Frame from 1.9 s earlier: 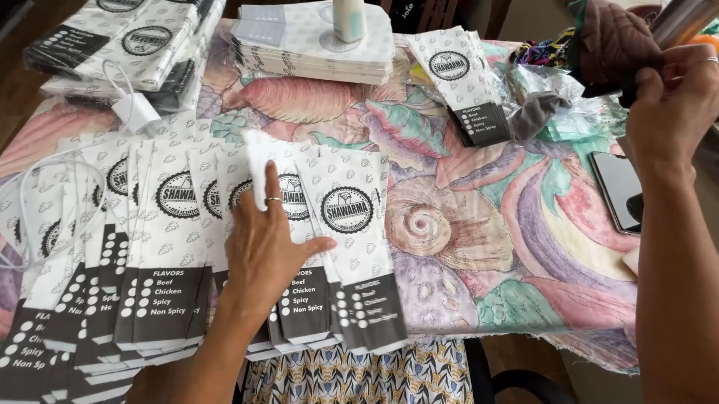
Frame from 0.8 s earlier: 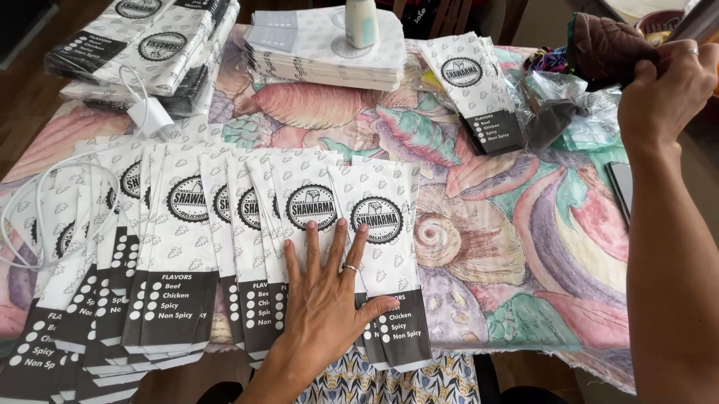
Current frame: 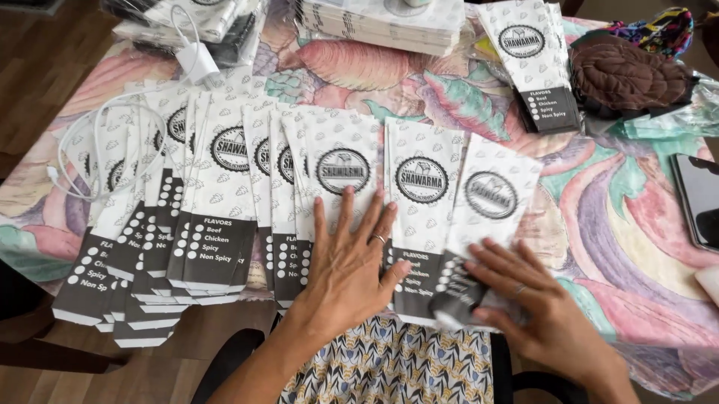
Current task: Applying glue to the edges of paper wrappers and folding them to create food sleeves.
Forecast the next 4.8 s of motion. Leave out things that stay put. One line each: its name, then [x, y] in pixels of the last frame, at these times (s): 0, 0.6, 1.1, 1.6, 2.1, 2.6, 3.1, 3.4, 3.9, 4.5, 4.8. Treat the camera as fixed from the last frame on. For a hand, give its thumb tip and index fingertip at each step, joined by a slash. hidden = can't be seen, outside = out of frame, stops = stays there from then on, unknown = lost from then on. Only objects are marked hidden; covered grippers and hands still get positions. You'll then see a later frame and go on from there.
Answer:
shawarma paper wrapper: [483, 230] [545, 226] [527, 226] [526, 229] [528, 231] [650, 237] stops
shawarma paper wrapper: [420, 219] [420, 219] [420, 219] [420, 219] [420, 219] [499, 223] [493, 213] [493, 219] [490, 219] [537, 224] [594, 232]
left hand: [410, 260]/[392, 198] [507, 328]/[526, 317] [520, 326]/[529, 313] [526, 312]/[525, 305] [507, 312]/[524, 302] [475, 300]/[533, 253] [483, 329]/[482, 297] [486, 321]/[493, 306] [486, 307]/[488, 295] [527, 314]/[540, 290] [589, 324]/[603, 298]
right hand: [473, 320]/[465, 262] [537, 337]/[539, 329] [557, 334]/[551, 325] [543, 319]/[552, 313] [526, 311]/[530, 287] [642, 309]/[643, 288] [493, 334]/[501, 301] [504, 323]/[508, 313] [502, 309]/[512, 306] [643, 312]/[642, 292] [657, 312]/[652, 292]

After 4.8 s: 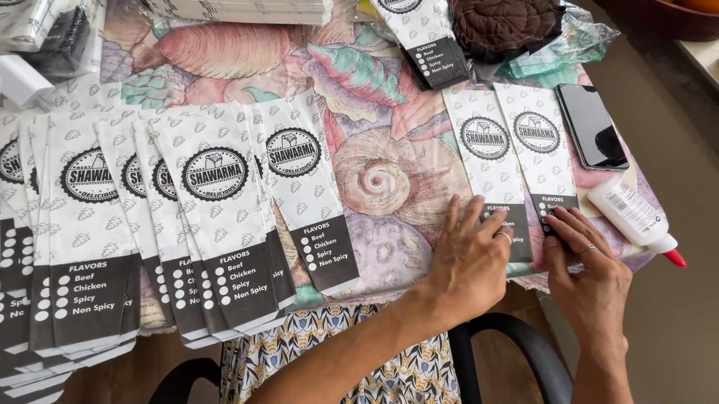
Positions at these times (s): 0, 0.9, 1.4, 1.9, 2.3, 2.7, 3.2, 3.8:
shawarma paper wrapper: [308, 194] [369, 189] [365, 189] [364, 190] [371, 188] [437, 177] [454, 178] [454, 176]
left hand: [502, 264]/[511, 235] [381, 273]/[377, 256] [384, 293]/[385, 283] [385, 278]/[379, 264] [382, 280]/[389, 247] [449, 261]/[459, 237] [449, 266]/[462, 241] [312, 265]/[325, 216]
right hand: [555, 237]/[548, 220] [389, 308]/[393, 279] [402, 295]/[400, 281] [394, 280]/[401, 270] [451, 253]/[441, 242] [503, 250]/[499, 234] [505, 246]/[503, 227] [536, 245]/[541, 225]

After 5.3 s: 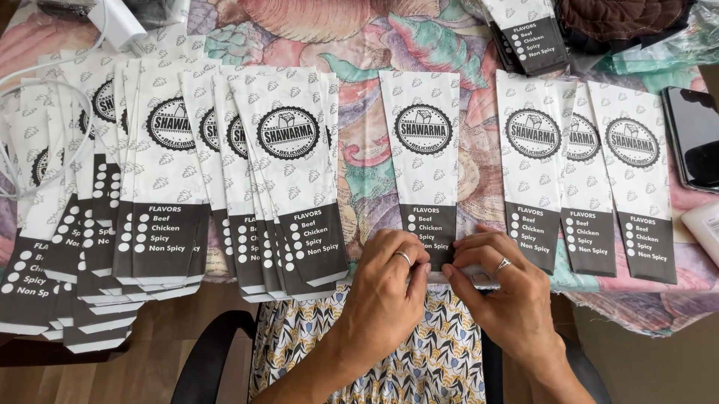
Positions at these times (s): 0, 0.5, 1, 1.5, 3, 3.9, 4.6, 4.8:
shawarma paper wrapper: [425, 171] [429, 170] [481, 172] [483, 172] [478, 179] stops
shawarma paper wrapper: [299, 180] [299, 180] [299, 180] [299, 180] [424, 179] [419, 183] [398, 196] [398, 196]
shawarma paper wrapper: hidden hidden hidden hidden [347, 176] [347, 176] [375, 169] [371, 170]
left hand: [429, 262]/[425, 259] [414, 262]/[434, 237] [465, 262]/[483, 239] [458, 261]/[486, 230] [427, 286]/[431, 266] [400, 264]/[410, 249] [362, 239]/[355, 192] [363, 244]/[341, 190]
right hand: [445, 268]/[456, 270] [496, 260]/[493, 250] [539, 265]/[537, 247] [575, 265]/[596, 241] [446, 295]/[445, 281] [452, 272]/[444, 263] [387, 301]/[376, 261] [391, 296]/[377, 265]

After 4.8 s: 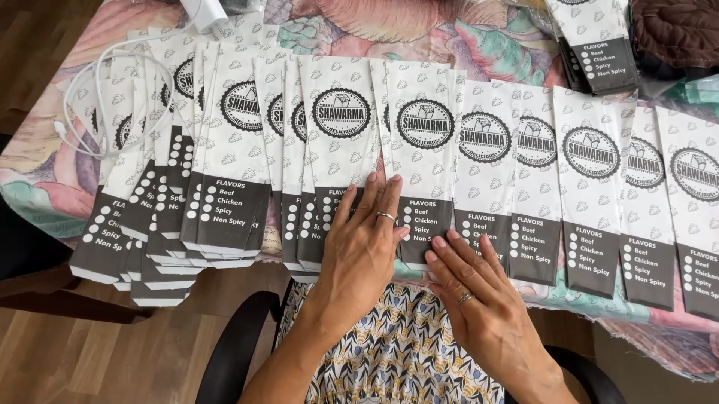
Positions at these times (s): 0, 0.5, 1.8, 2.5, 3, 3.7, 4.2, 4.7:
shawarma paper wrapper: [426, 164] [421, 169] [499, 156] [486, 190] [503, 177] [561, 133] [430, 160] [434, 167]
shawarma paper wrapper: [343, 155] [339, 157] [394, 166] [351, 141] [305, 176] [279, 154] stops
left hand: [407, 236]/[397, 180] [400, 242]/[390, 182] [379, 201]/[385, 181] [411, 234]/[394, 184] [362, 218]/[335, 156] [362, 166]/[358, 153] [433, 251]/[433, 219] [459, 258]/[445, 220]
right hand: [432, 289]/[425, 256] [429, 284]/[424, 266] [572, 248]/[582, 242] [640, 276]/[629, 259] unknown

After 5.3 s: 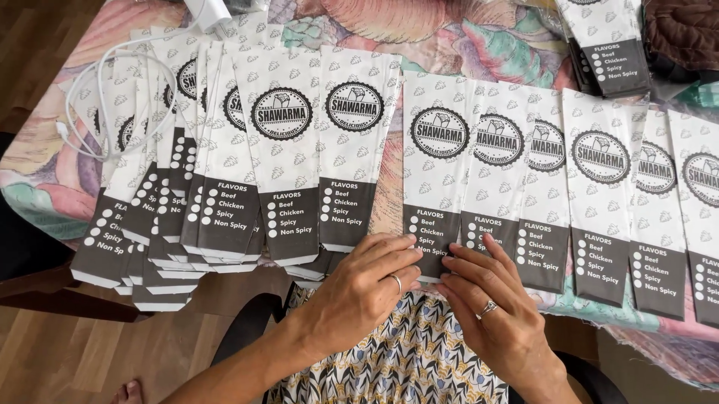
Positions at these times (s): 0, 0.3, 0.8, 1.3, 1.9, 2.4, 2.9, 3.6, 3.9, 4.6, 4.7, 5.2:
shawarma paper wrapper: [352, 149] [352, 149] [352, 149] [303, 127] [282, 126] [389, 158] [383, 165] stops
shawarma paper wrapper: [285, 156] [285, 156] [285, 156] [237, 146] [201, 155] [226, 163] [226, 163] [226, 163] [226, 159] [333, 157] [332, 157] [323, 160]
pile of shawarma wrappers: [197, 168] [197, 168] [197, 168] [187, 169] [176, 168] stops
left hand: [411, 285]/[419, 273] [423, 274]/[420, 260] [400, 267]/[421, 258] [339, 193]/[337, 156] [283, 165]/[280, 137] [377, 227]/[396, 193] [374, 285]/[372, 255] [364, 260]/[365, 250] [296, 192]/[280, 158] [342, 217]/[355, 185] [312, 219]/[351, 179] [333, 239]/[323, 220]
right hand: [439, 293]/[441, 280] [438, 278]/[443, 279] [448, 273]/[441, 264] [446, 275]/[436, 262] [443, 277]/[433, 261] [444, 277]/[429, 255] [390, 287]/[392, 265] [392, 265]/[390, 259] [393, 262]/[386, 256] [397, 266]/[378, 252] [395, 268]/[378, 253] [381, 272]/[364, 257]

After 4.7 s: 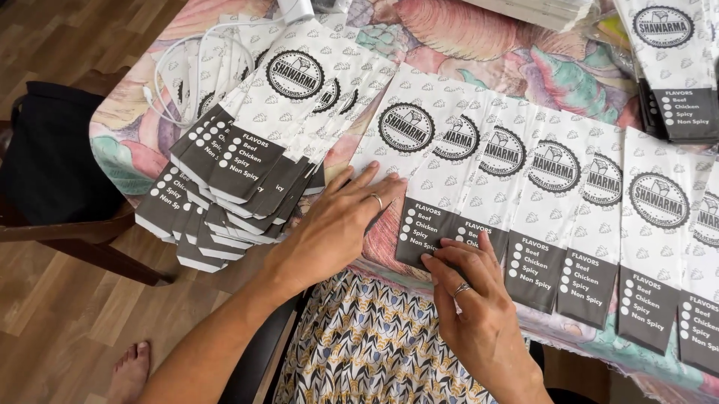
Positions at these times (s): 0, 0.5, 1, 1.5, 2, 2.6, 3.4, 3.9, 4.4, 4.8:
shawarma paper wrapper: [273, 113] [273, 113] [273, 113] [273, 113] [267, 108] [252, 134] [358, 131] [350, 138] [357, 140] [356, 141]
pile of shawarma wrappers: [242, 146] [242, 146] [242, 146] [242, 146] [242, 146] [218, 140] [236, 133] stops
left hand: [361, 218]/[406, 185] [387, 239]/[380, 219] [355, 257]/[358, 244] [360, 245]/[358, 238] [323, 164]/[327, 123] [267, 153]/[288, 111] [336, 194]/[339, 185] [310, 231]/[315, 211] [317, 212]/[315, 212] [307, 210]/[315, 207]
right hand: [439, 278]/[426, 260] [426, 279]/[414, 262] [367, 268]/[369, 257] [382, 254]/[381, 250] [383, 253]/[376, 247] [381, 257]/[373, 250] [385, 256]/[373, 241] [321, 237]/[326, 228] [333, 228]/[337, 233] [328, 228]/[333, 221]

